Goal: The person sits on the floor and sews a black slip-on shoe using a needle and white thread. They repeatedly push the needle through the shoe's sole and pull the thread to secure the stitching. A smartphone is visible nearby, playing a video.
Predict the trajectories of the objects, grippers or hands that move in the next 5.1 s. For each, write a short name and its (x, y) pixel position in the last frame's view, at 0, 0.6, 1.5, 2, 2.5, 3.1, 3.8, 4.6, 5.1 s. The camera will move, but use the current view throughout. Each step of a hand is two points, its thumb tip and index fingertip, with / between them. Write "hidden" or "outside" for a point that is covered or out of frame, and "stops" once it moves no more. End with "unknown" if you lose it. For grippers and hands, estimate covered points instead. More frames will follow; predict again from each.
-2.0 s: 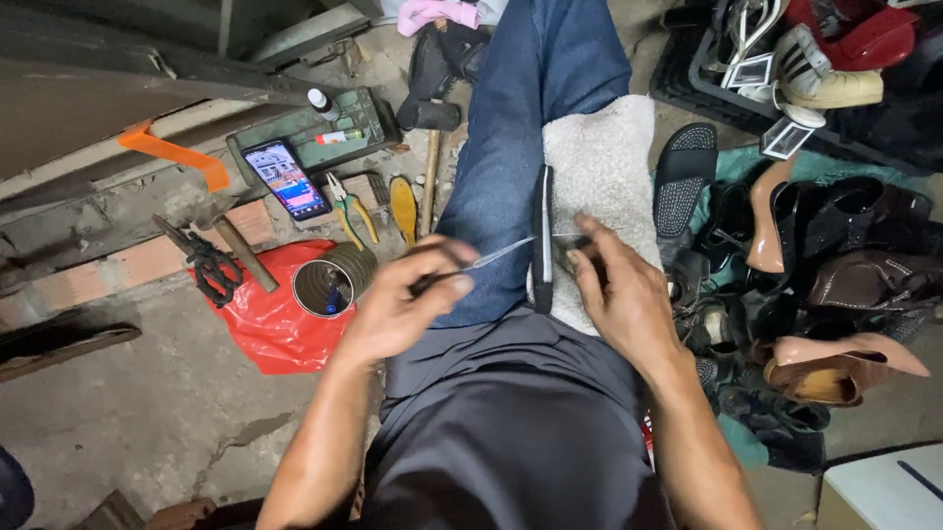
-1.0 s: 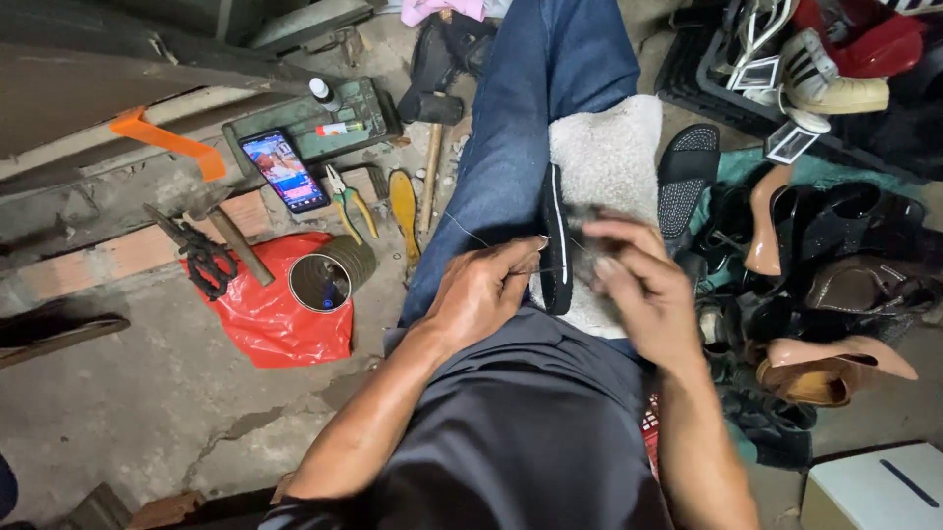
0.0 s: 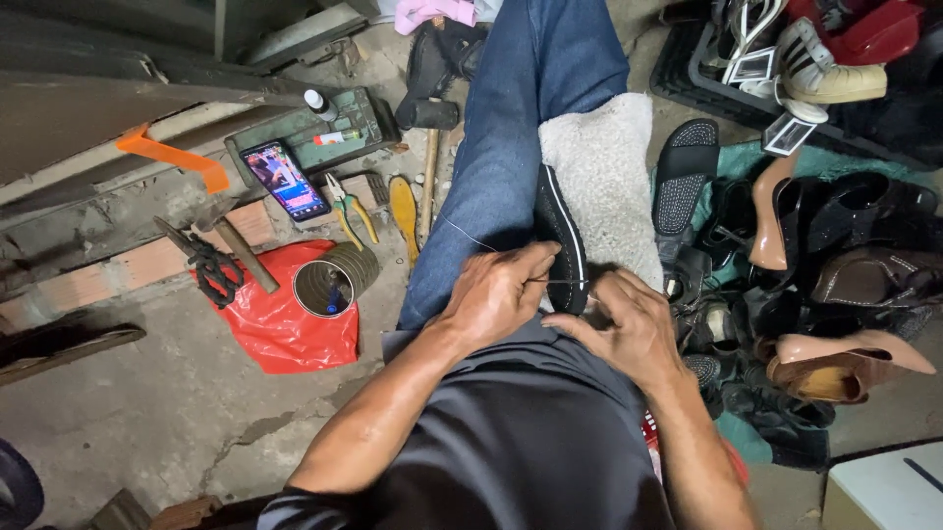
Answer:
black slip-on shoe with white stitching: (561, 241) (578, 227) (773, 284) (705, 236) (687, 229) (632, 250) (605, 231) (622, 243) (604, 239)
sewing awl needle with dark handle: (542, 281) (541, 283) (510, 288) (491, 308) (576, 418) (428, 327) (359, 290) (475, 248) (465, 233)
white thread: (474, 238) (479, 242) (643, 284) (584, 252) (682, 254) (542, 261) (492, 252) (523, 233) (519, 241)
left hand: (537, 274)/(564, 251) (533, 286)/(549, 269) (499, 296)/(508, 279) (491, 312)/(496, 305) (579, 420)/(588, 408) (439, 336)/(458, 329) (375, 294)/(378, 306) (497, 249)/(495, 217) (482, 235)/(478, 212)
right hand: (546, 322)/(594, 313) (574, 268)/(597, 282) (784, 387)/(773, 391) (707, 295)/(709, 309) (689, 285)/(697, 304) (667, 282)/(670, 322) (636, 256)/(645, 291) (664, 273)/(669, 305) (648, 264)/(655, 297)

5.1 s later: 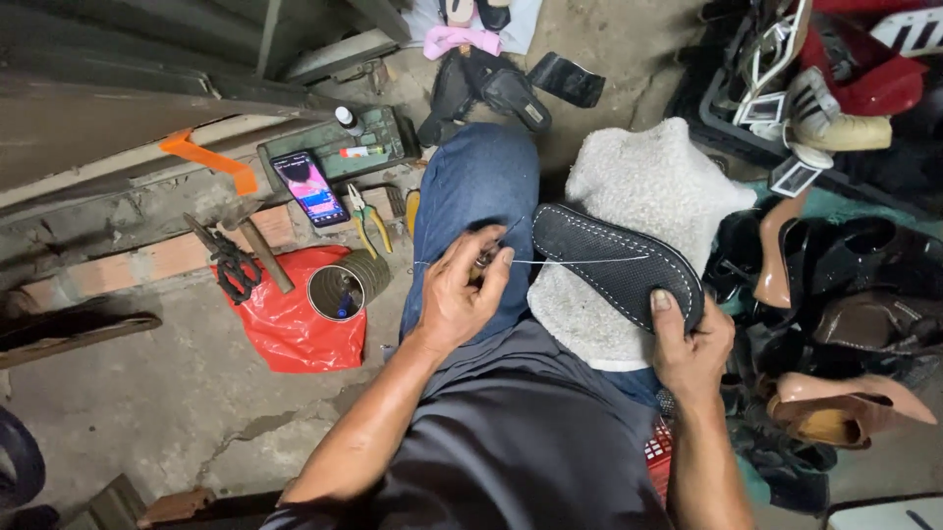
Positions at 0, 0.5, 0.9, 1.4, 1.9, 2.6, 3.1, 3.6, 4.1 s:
black slip-on shoe with white stitching: (619, 266) (620, 266) (626, 262) (623, 263) (622, 264) (586, 275) (579, 277) (577, 277) (571, 279)
sewing awl needle with dark handle: (492, 250) (524, 235) (622, 263) (622, 262) (618, 265) (567, 271) (558, 270) (561, 268) (559, 276)
white thread: (542, 262) (580, 249) (545, 244) (538, 244) (537, 246) (434, 275) (453, 278) (607, 267) (609, 286)
left hand: (508, 253)/(506, 232) (508, 250)/(527, 236) (594, 283)/(629, 263) (590, 279)/(635, 259) (583, 284)/(634, 266) (546, 286)/(583, 278) (547, 281)/(560, 279) (557, 283)/(554, 281) (563, 289)/(547, 280)
right hand: (660, 294)/(664, 325) (652, 294)/(654, 289) (653, 293)/(649, 290) (647, 296)/(647, 289) (646, 303)/(653, 294) (572, 322)/(600, 315) (611, 290)/(604, 279) (619, 288)/(614, 270) (622, 311)/(627, 256)

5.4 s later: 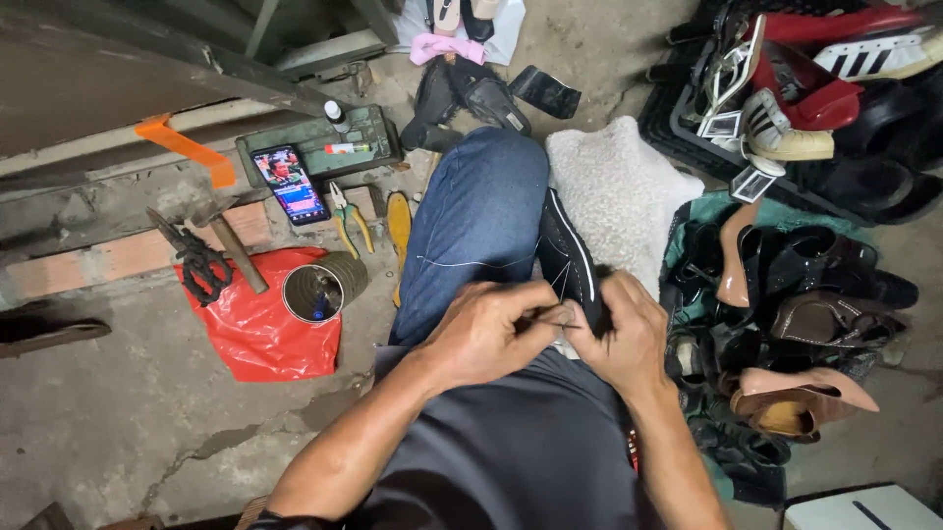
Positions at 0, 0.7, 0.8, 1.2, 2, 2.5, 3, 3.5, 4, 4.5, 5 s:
black slip-on shoe with white stitching: (566, 258) (583, 255) (583, 256) (575, 256) (572, 256) (574, 256) (572, 256) (577, 257) (573, 258) (576, 258) (597, 268)
sewing awl needle with dark handle: (545, 319) (562, 269) (540, 274) (369, 275) (549, 320) (566, 328) (567, 335) (568, 333) (570, 329) (572, 326) (525, 245)
white thread: (479, 264) (456, 260) (551, 267) (490, 259) (469, 256) (475, 258) (619, 260) (469, 255) (469, 255) (469, 255) (558, 249)
left hand: (555, 319)/(547, 331) (561, 263)/(566, 258) (550, 279)/(552, 276) (383, 281)/(386, 277) (540, 309)/(566, 280) (547, 305)/(582, 262) (552, 304)/(582, 270) (550, 310)/(587, 272) (553, 311)/(588, 274) (553, 311)/(587, 275) (514, 268)/(531, 242)
right hand: (563, 303)/(593, 308) (595, 290)/(609, 319) (593, 290)/(611, 319) (589, 293)/(606, 317) (592, 310)/(614, 320) (672, 272)/(689, 252) (642, 268)/(639, 275) (583, 343)/(620, 277) (575, 332)/(605, 319) (575, 324)/(599, 341) (634, 306)/(632, 314)

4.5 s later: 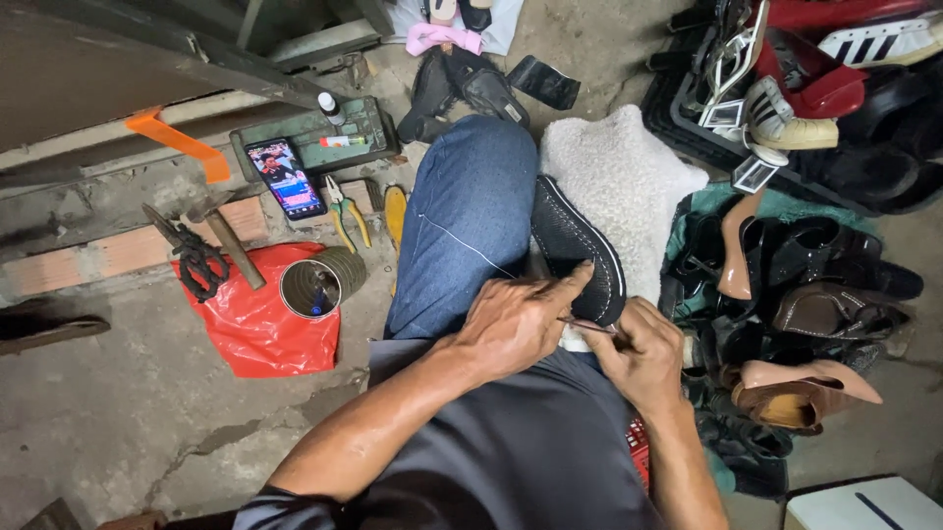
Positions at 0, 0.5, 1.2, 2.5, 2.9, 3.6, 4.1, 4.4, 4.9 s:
black slip-on shoe with white stitching: (579, 250) (601, 260) (601, 253) (574, 248) stops
sewing awl needle with dark handle: (575, 321) (527, 238) (610, 264) (570, 259) (554, 256) stops
white thread: (469, 247) (561, 241) (531, 236) (458, 236) (626, 264) (636, 290) (638, 273) (454, 236) (454, 236)
left hand: (556, 305)/(591, 268) (515, 262)/(533, 234) (575, 284)/(620, 270) (554, 275)/(589, 266) (543, 271)/(576, 256) stops
right hand: (579, 318)/(603, 335) (640, 299)/(637, 308) (621, 290)/(623, 286) (582, 289)/(601, 295) (655, 275)/(657, 288) (661, 321)/(648, 314) (688, 278)/(679, 265) (646, 270)/(658, 233) (639, 298)/(637, 260)

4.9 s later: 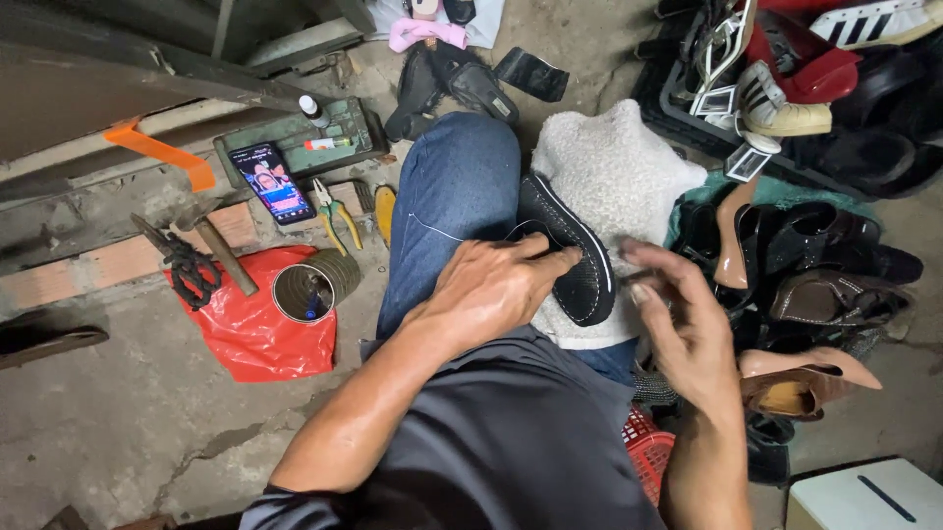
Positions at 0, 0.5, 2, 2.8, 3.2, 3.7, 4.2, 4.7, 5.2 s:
black slip-on shoe with white stitching: (570, 250) (570, 251) (553, 257) (552, 249) (556, 251) (567, 250) (543, 250) (556, 254) (562, 253)
sewing awl needle with dark handle: (554, 252) (553, 252) (422, 264) (517, 291) (526, 264) (449, 294) (429, 250) (525, 300) (540, 303)
white thread: (449, 234) (633, 285) (498, 254) (472, 242) (527, 254) (525, 266) (502, 244) (621, 293) (454, 245)
left hand: (543, 271)/(574, 258) (544, 271)/(574, 258) (460, 287)/(405, 282) (540, 300)/(534, 320) (526, 264)/(505, 277) (465, 308)/(474, 313) (453, 247)/(457, 222) (522, 296)/(553, 272) (533, 295)/(567, 271)
right hand: (636, 293)/(633, 255) (659, 314)/(643, 308) (585, 303)/(588, 321) (528, 320)/(568, 271) (541, 322)/(577, 303) (553, 321)/(591, 299) (641, 267)/(648, 250) (670, 319)/(645, 349) (552, 322)/(603, 333)

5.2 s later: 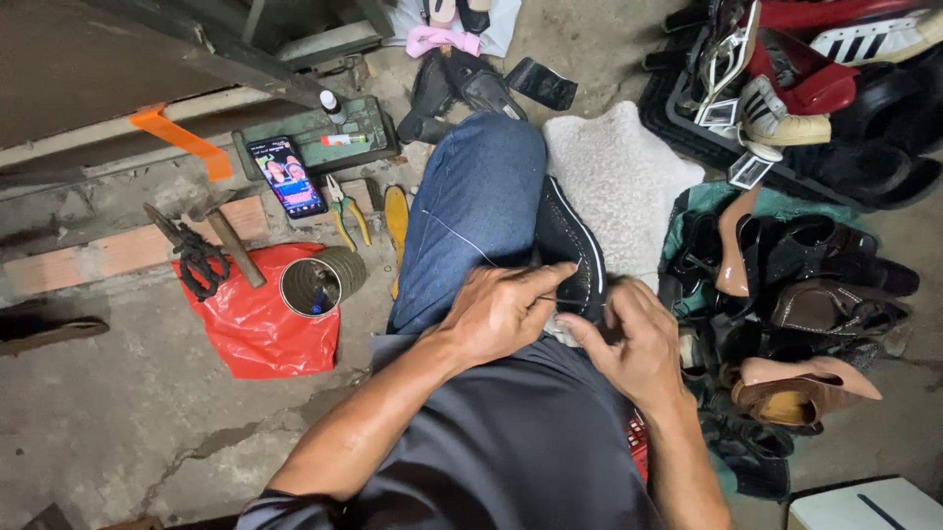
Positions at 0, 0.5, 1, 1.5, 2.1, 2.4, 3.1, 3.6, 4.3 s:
black slip-on shoe with white stitching: (570, 250) (596, 241) (602, 234) (602, 238) (603, 239) (593, 239) (561, 245) stops
sewing awl needle with dark handle: (548, 299) (569, 249) (616, 261) (602, 260) (598, 257) (569, 252) (539, 249) stops
white thread: (464, 241) (528, 240) (504, 243) (509, 242) (505, 241) (459, 218) (451, 230) (451, 230) (586, 249)
left hand: (541, 291)/(574, 267) (548, 268)/(567, 246) (589, 284)/(617, 273) (590, 283)/(619, 273) (575, 283)/(608, 273) (551, 267)/(584, 261) (522, 265)/(544, 236) (541, 258)/(554, 249) (542, 259)/(550, 251)
right hand: (559, 319)/(609, 330) (642, 295)/(631, 305) (636, 283)/(629, 289) (631, 284)/(626, 291) (625, 286)/(628, 287) (594, 277)/(610, 284) (670, 246)/(697, 221) (604, 290)/(604, 232) (592, 264)/(586, 242)

